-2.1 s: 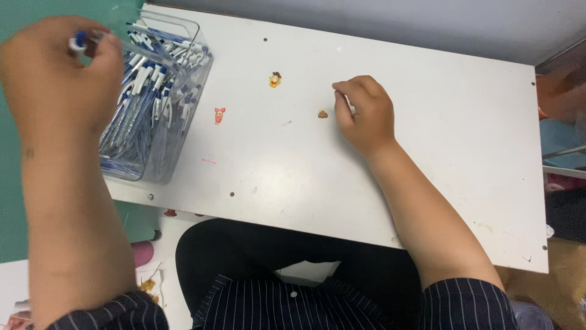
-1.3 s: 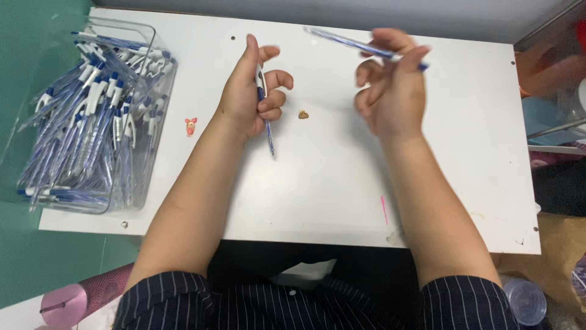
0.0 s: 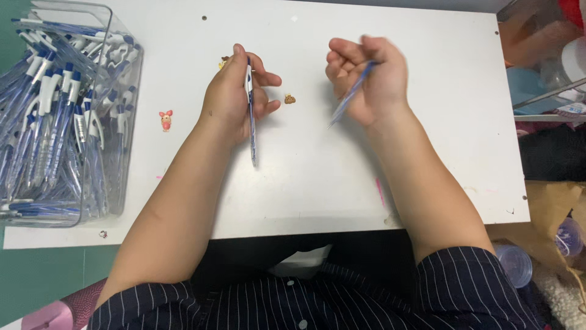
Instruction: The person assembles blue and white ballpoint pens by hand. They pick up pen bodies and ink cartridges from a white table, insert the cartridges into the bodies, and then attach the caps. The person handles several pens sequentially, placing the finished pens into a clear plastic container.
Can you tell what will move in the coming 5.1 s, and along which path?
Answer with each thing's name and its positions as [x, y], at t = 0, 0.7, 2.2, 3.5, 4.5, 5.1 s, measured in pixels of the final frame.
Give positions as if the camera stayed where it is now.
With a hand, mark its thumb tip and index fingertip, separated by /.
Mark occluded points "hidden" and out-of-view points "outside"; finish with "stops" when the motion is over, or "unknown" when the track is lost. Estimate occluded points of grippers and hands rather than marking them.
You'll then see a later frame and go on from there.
blue and white ballpoint pen: [353, 92] [371, 101] [340, 137] [350, 97] [339, 128] [363, 118]
clear pen barrel with white clip: [251, 110] [270, 116] [282, 122] [282, 148] [280, 132] [281, 132]
blue pen plunger: hidden hidden hidden [318, 100] [294, 73] [298, 69]
left hand: [237, 44]/[262, 72] [270, 65]/[300, 69] [287, 78]/[291, 82] [310, 102]/[316, 119] [289, 86]/[300, 93] [293, 82]/[305, 92]
right hand: [362, 42]/[334, 46] [350, 96]/[352, 93] [310, 124]/[296, 123] [323, 89]/[318, 99] [313, 116]/[293, 107] [338, 97]/[319, 94]

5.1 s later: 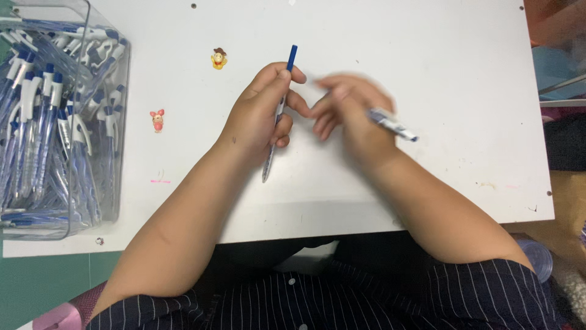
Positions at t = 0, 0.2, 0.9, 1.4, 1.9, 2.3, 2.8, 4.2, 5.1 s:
blue and white ballpoint pen: [366, 110] [361, 84] [361, 71] [374, 85] [343, 134] [348, 123] [349, 114] [358, 87] [342, 97]
clear pen barrel with white clip: [277, 128] [284, 138] [274, 141] [276, 124] [270, 128] [274, 142] [285, 92] [327, 110] [335, 77]
blue pen plunger: [292, 58] [318, 77] [348, 58] [351, 63] [355, 71] [355, 71] [355, 71] hidden hidden
blue ink cartridge: hidden hidden hidden hidden hidden hidden hidden [312, 75] [296, 86]
left hand: [287, 72]/[301, 83] [305, 87]/[316, 103] [288, 93]/[306, 101] [272, 81]/[292, 68] [275, 77]/[288, 76] [276, 67]/[284, 69] [227, 49]/[244, 62] [300, 94]/[302, 103] [287, 104]/[299, 85]
right hand: [338, 87]/[317, 85] [332, 72]/[325, 59] [346, 59]/[354, 71] [349, 55]/[323, 54] [311, 126]/[302, 115] [315, 106]/[298, 96] [305, 119]/[308, 87] [326, 65]/[325, 79] [350, 103]/[343, 103]

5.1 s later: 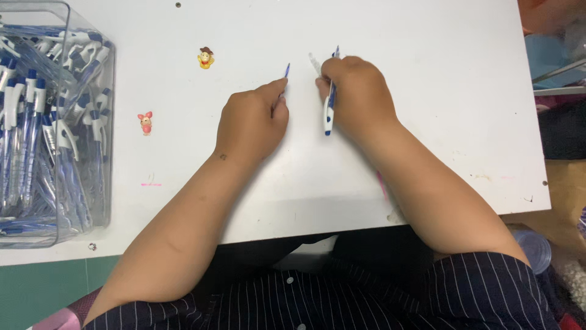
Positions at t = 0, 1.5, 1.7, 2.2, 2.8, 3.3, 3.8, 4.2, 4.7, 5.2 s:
blue and white ballpoint pen: [331, 93] [409, 49] [417, 47] [287, 138] [350, 87] [356, 84] [359, 81] [395, 92] [363, 108] [361, 109]
clear pen barrel with white clip: [320, 73] [332, 70] stops
clear pen barrel with white clip: hidden hidden hidden hidden hidden hidden [4, 83] [199, 30] [265, 100] [281, 105]
blue pen plunger: hidden hidden hidden hidden hidden hidden hidden hidden [273, 44] [298, 52]
blue ink cartridge: [284, 84] [221, 67] [219, 66] [208, 68] [213, 64] [206, 73] stops
left hand: [276, 103]/[288, 83] [214, 83]/[214, 95] [207, 84]/[209, 93] [196, 79]/[198, 84] [202, 61]/[194, 77] [74, 52]/[75, 53] [8, 87]/outside [188, 25]/[192, 24] [263, 79]/[267, 83] [278, 75]/[303, 78]
right hand: [340, 99]/[332, 100] [399, 44]/[401, 43] [395, 36]/[399, 36] [269, 129]/[274, 125] [335, 86]/[343, 85] [342, 76]/[349, 70] [351, 68]/[349, 74] [376, 59]/[341, 43] [319, 92]/[318, 75] [316, 90]/[313, 81]

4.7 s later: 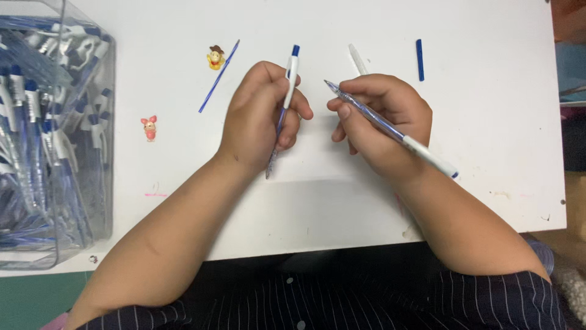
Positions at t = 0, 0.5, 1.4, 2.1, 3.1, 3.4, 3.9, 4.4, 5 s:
blue and white ballpoint pen: [392, 129] [389, 129] [365, 135] [283, 198] [356, 129] [381, 122] [368, 134] [401, 119] [429, 102]
clear pen barrel with white clip: [283, 112] [300, 119] [297, 120] [254, 88] [267, 93] [285, 109] [293, 113] [298, 112] [296, 146]
blue pen plunger: [296, 51] [322, 67] [313, 71] hidden hidden [302, 61] [315, 68] [314, 65] [359, 80]
small metal spring: hidden hidden hidden [251, 182] [304, 104] stops
left hand: [282, 90]/[286, 93] [301, 88]/[326, 90] [295, 90]/[314, 89] [238, 56]/[261, 53] [260, 64]/[284, 59] [284, 81]/[311, 78] [295, 84]/[319, 88] [295, 88]/[316, 88] [319, 110]/[340, 111]
right hand: [344, 108]/[345, 90] [340, 106]/[338, 96] [316, 115]/[307, 110] [257, 200]/[270, 188] [326, 104]/[312, 88] [328, 102]/[321, 87] [315, 114]/[304, 112] [347, 93]/[340, 90] [391, 50]/[387, 55]

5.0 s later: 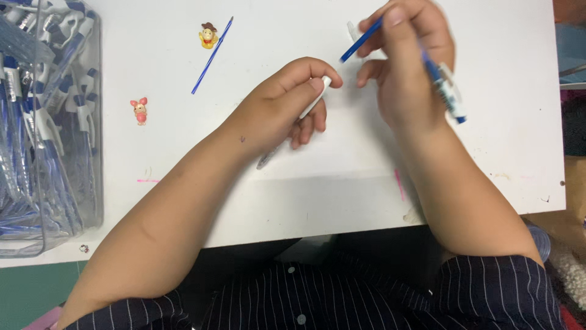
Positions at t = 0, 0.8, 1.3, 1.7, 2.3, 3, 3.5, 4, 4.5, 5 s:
blue and white ballpoint pen: [432, 69] [426, 59] [377, 130] [507, 73] [582, 70] [471, 96] [435, 73] [413, 66] [384, 100] [389, 85]
clear pen barrel with white clip: [295, 122] [272, 103] [318, 79] [400, 39] [458, 30] [461, 12] [402, 19] [389, 39] [370, 59] [378, 60]
blue pen plunger: [362, 40] [399, 38] [423, 37] stops
blue ink cartridge: hidden hidden hidden [332, 79] [330, 71] [241, 142] [274, 53] [209, 66] [206, 77] [206, 77]
left hand: [318, 82]/[340, 84] [271, 52]/[290, 48] [270, 45]/[279, 47] [321, 87]/[330, 91] [304, 89]/[319, 86] [221, 168]/[224, 159] [288, 76]/[268, 81] [189, 113]/[199, 99] [333, 128]/[320, 131] [273, 64]/[245, 74]
right hand: [393, 13]/[389, 21] [376, 32]/[383, 24] [329, 94]/[325, 78] outside/[464, 6] outside/[521, 22] [488, 15]/[475, 5] [425, 9]/[414, 17] [427, 56]/[390, 43] [405, 91]/[372, 87] [404, 78]/[389, 68]

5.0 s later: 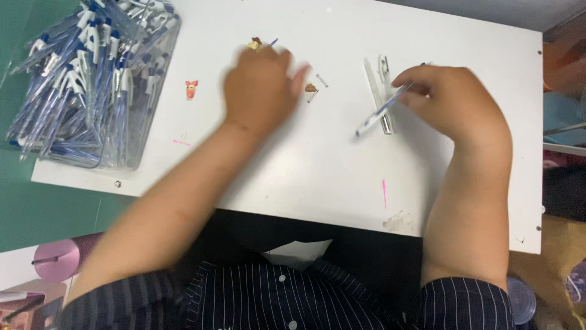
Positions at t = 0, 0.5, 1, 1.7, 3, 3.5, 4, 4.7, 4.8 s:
blue and white ballpoint pen: [392, 102] [399, 83] [379, 79] [344, 94] [338, 101] [339, 100] [344, 98] [394, 89] [366, 102]
blue and white ballpoint pen: hidden hidden hidden [291, 47] [310, 92] [308, 92] [307, 92] [295, 58] [288, 61]
small metal spring: [321, 80] [321, 80] [321, 80] [323, 67] [320, 79] hidden hidden [319, 74] [319, 74]
left hand: [304, 69]/[280, 73] [104, 27]/[131, 19] outside/[59, 4] [287, 52]/[290, 57] [309, 94]/[297, 106] [309, 91]/[325, 92] [311, 94]/[325, 77] [299, 44]/[313, 42] [293, 38]/[302, 36]
right hand: [404, 97]/[394, 88] [419, 82]/[401, 75] [385, 71]/[385, 68] [354, 85]/[339, 86] [332, 91]/[333, 89] [331, 92]/[335, 89] [335, 91]/[338, 87] [352, 80]/[360, 74] [324, 102]/[330, 91]

